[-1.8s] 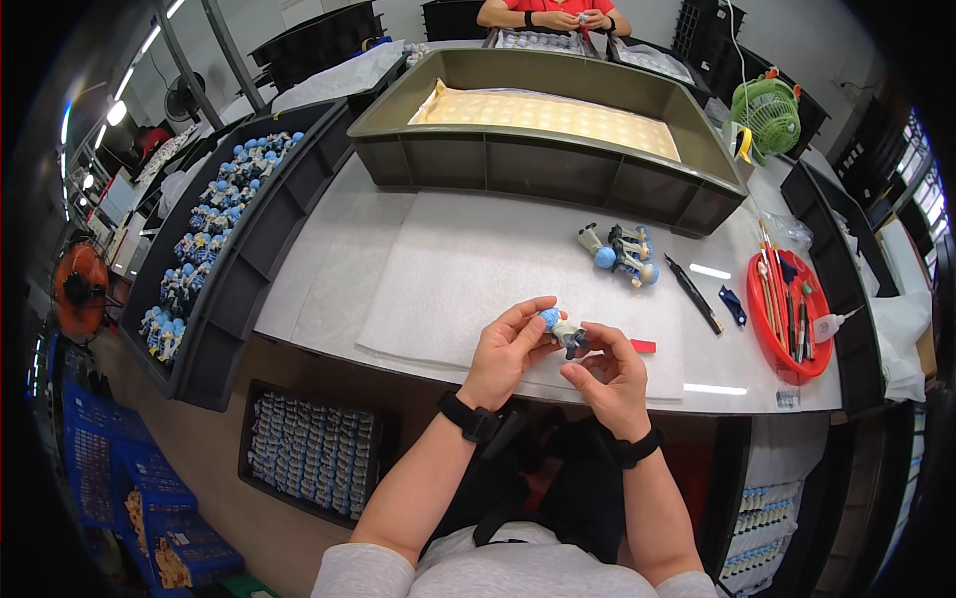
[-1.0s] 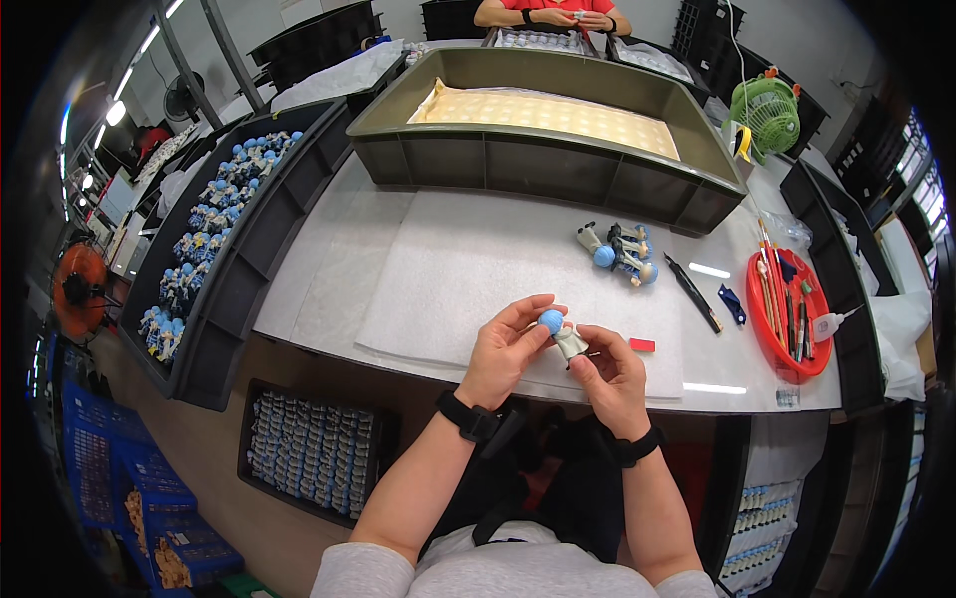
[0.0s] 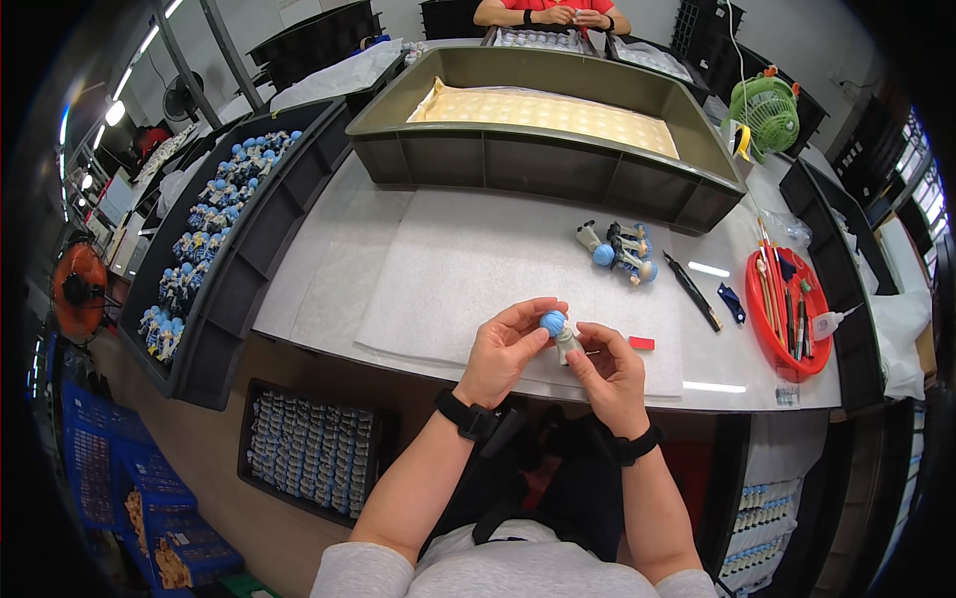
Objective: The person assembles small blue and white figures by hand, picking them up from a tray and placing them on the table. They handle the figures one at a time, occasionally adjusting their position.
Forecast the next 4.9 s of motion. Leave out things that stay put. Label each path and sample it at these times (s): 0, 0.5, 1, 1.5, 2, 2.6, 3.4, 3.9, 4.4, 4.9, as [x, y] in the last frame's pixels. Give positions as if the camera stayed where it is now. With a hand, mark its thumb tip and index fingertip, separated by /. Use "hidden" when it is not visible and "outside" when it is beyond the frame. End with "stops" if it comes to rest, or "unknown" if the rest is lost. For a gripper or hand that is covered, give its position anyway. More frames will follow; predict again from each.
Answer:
blue-haired figure in white coat: [562, 335] [563, 336] [552, 331] [807, 444] [759, 501] hidden hidden hidden hidden hidden
blue-haired figure in white coat: [595, 245] [595, 245] [595, 245] [595, 245] [595, 245] [595, 245] hidden hidden [520, 266] [567, 331]
blue-haired figure in white coat: [636, 268] [636, 268] [636, 268] [636, 268] [636, 268] [636, 268] [632, 266] [588, 275] [577, 275] [577, 275]
blue-haired figure in white coat: [630, 248] [630, 248] [630, 248] [630, 248] [630, 248] [630, 248] [634, 248] [606, 251] [574, 255] [574, 255]
blue-haired figure in white coat: [627, 233] [627, 233] [627, 233] [627, 233] [627, 233] [627, 233] [631, 233] [588, 241] [571, 239] [571, 239]
left hand: [547, 332]/[555, 302] [551, 338]/[559, 308] [518, 311]/[536, 302] [494, 300]/[502, 284] [477, 291]/[485, 274] [531, 322]/[538, 307] [620, 292]/[634, 238] [580, 303]/[595, 259] [521, 286]/[529, 258] [549, 315]/[565, 297]
right hand: [570, 354]/[578, 327] [571, 356]/[578, 328] [566, 351]/[570, 328] [804, 455]/[814, 445] [755, 499]/[761, 498] [788, 433]/[791, 425] [575, 360]/[575, 350] [578, 360]/[580, 349] [575, 359]/[578, 347] [568, 373]/[581, 332]

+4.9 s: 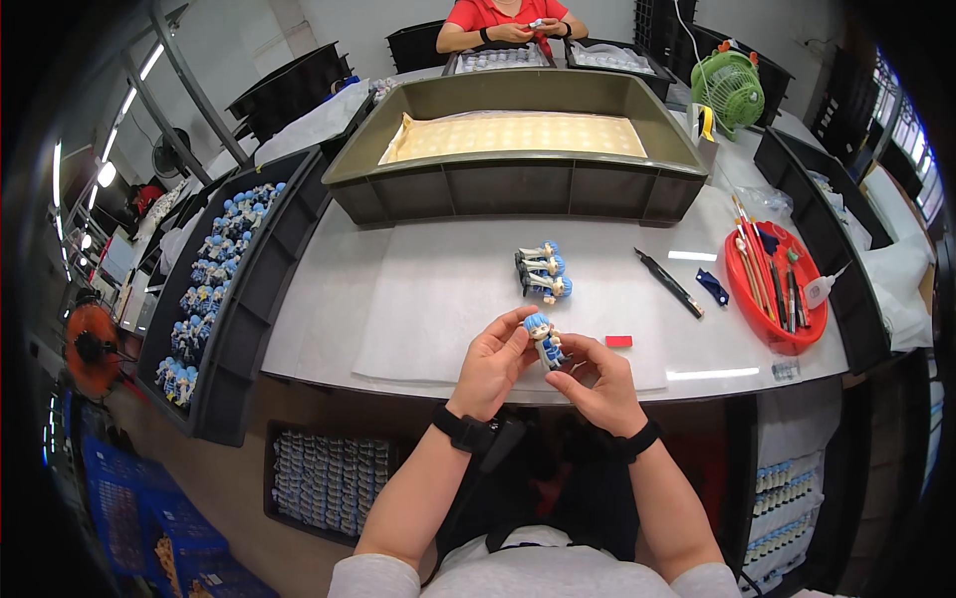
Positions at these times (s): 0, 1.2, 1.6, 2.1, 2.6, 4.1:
blue-haired figure in white coat: [544, 339] [551, 346] [547, 342] [548, 338] [550, 338] [674, 348]
left hand: [523, 327]/[539, 308] [534, 337]/[543, 318] [529, 336]/[539, 313] [535, 347]/[534, 318] [532, 339]/[539, 314] [491, 327]/[499, 308]
right hand: [550, 379]/[558, 339] [550, 383]/[562, 341] [561, 373]/[568, 336] [559, 370]/[575, 327] [555, 379]/[571, 332] [683, 364]/[686, 339]

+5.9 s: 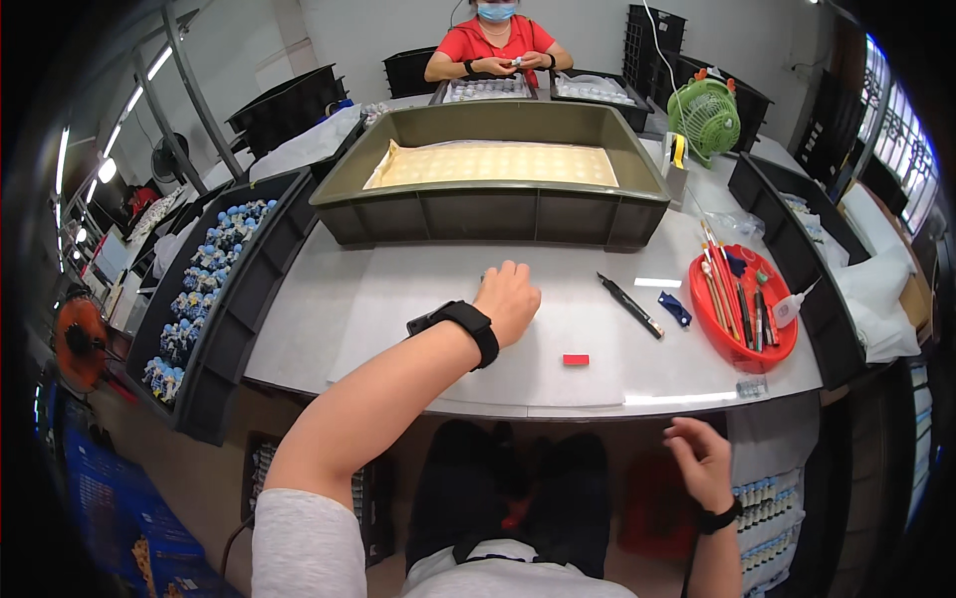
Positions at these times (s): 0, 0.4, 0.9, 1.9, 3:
blue-haired figure in white coat: hidden [525, 328] [507, 352] stops
left hand: [519, 310]/[522, 304] [522, 317]/[524, 310] [492, 339]/[505, 329] stops
right hand: [677, 442]/[678, 423] [589, 408]/[587, 384] [523, 367]/[518, 352] [517, 372]/[520, 352] unknown

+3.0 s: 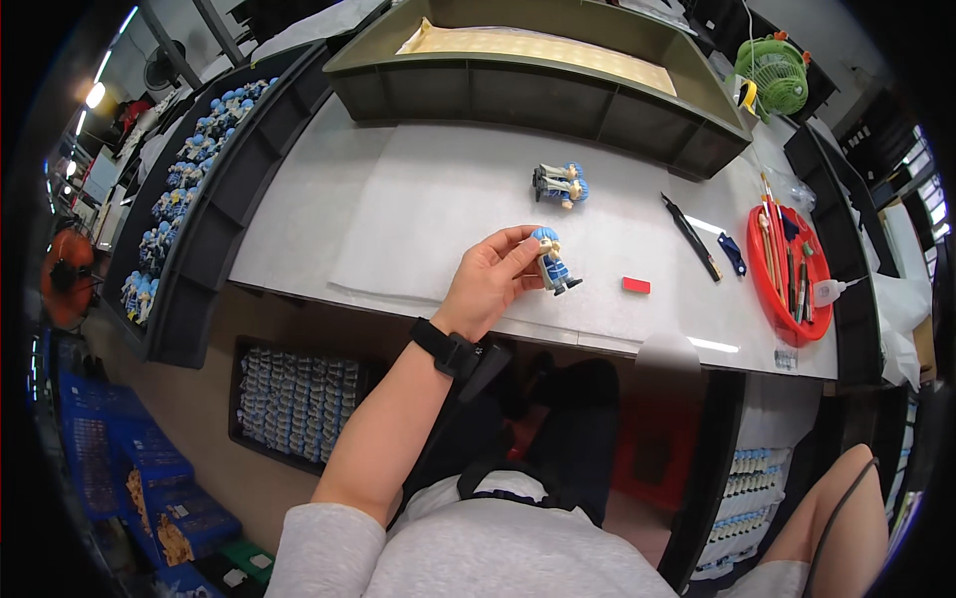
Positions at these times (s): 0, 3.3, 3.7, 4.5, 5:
left hand: [533, 241]/[546, 233] [545, 245]/[558, 235] [527, 246]/[543, 233] [522, 258]/[535, 234] [529, 262]/[538, 237]

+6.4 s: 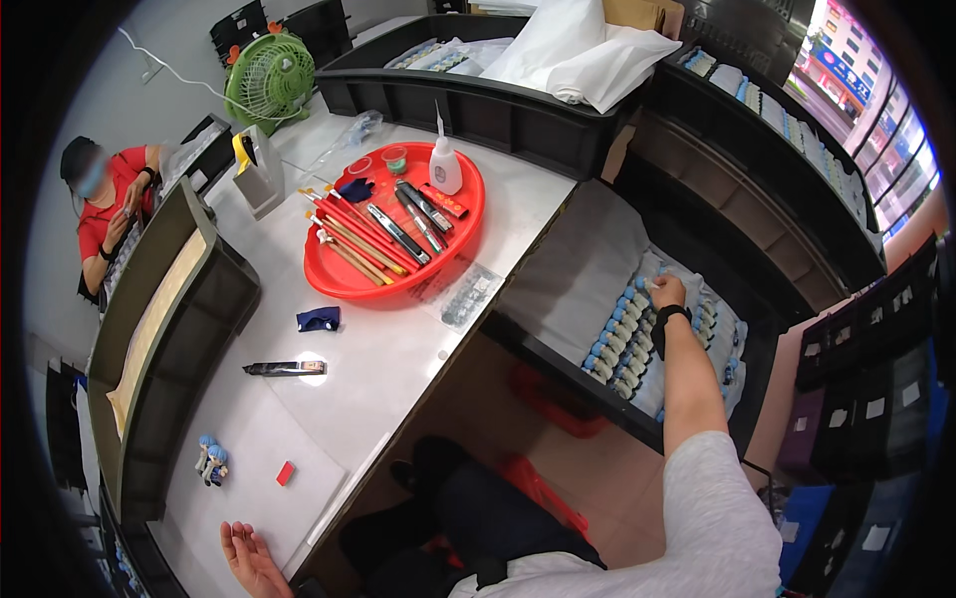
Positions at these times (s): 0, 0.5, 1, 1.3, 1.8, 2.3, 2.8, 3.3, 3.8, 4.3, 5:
blue-haired figure in white coat: [215, 465] [215, 465] [212, 453] [230, 452] [254, 525] [257, 525] [257, 521] [261, 519] [257, 522] [259, 519] [265, 503]
left hand: [234, 538]/[226, 521] [250, 521]/[241, 507] [220, 456]/[209, 438] [234, 456]/[222, 447] [235, 522]/[236, 501] [242, 529]/[237, 504] [246, 528]/[239, 503] [256, 528]/[242, 505] [244, 529]/[238, 505] [243, 527]/[243, 503] [243, 540]/[233, 520]
right hand: [651, 289]/[656, 281] [659, 266]/[668, 256] [448, 332]/[436, 318] [332, 519]/[317, 512] [269, 526]/[258, 512] [271, 523]/[260, 504] [282, 531]/[255, 500] [291, 533]/[256, 497] [286, 543]/[255, 499] [284, 529]/[259, 504] [280, 505]/[267, 488]

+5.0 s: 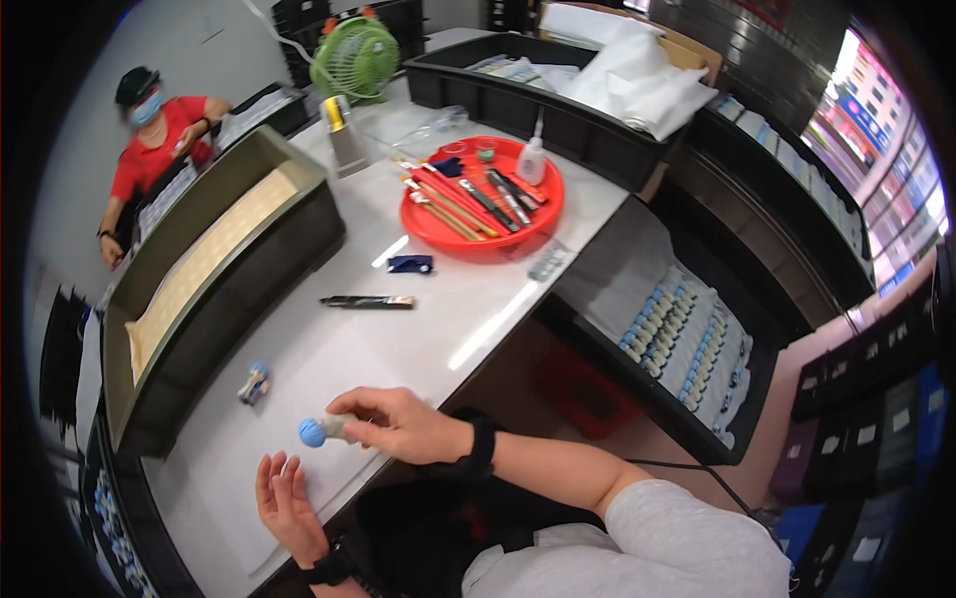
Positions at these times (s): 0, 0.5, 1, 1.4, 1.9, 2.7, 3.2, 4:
blue-haired figure in white coat: [327, 429] [681, 276] [675, 301] hidden hidden hidden hidden hidden
blue-haired figure in white coat: [255, 383] [255, 383] [255, 383] [255, 383] [280, 407] [323, 443] stops
left hand: [274, 477]/[265, 456] [268, 478]/[262, 462] [266, 479]/[259, 463] [301, 456]/[297, 443] [267, 365]/[265, 348] [282, 457]/[283, 436] [282, 462]/[285, 438] [289, 465]/[282, 438]
right hand: [347, 430]/[332, 414] [681, 282]/[687, 276] [670, 300]/[676, 296] [690, 274]/[694, 269] [579, 323]/[567, 300] [325, 460]/[307, 439] [328, 471]/[309, 437] [333, 477]/[308, 435]

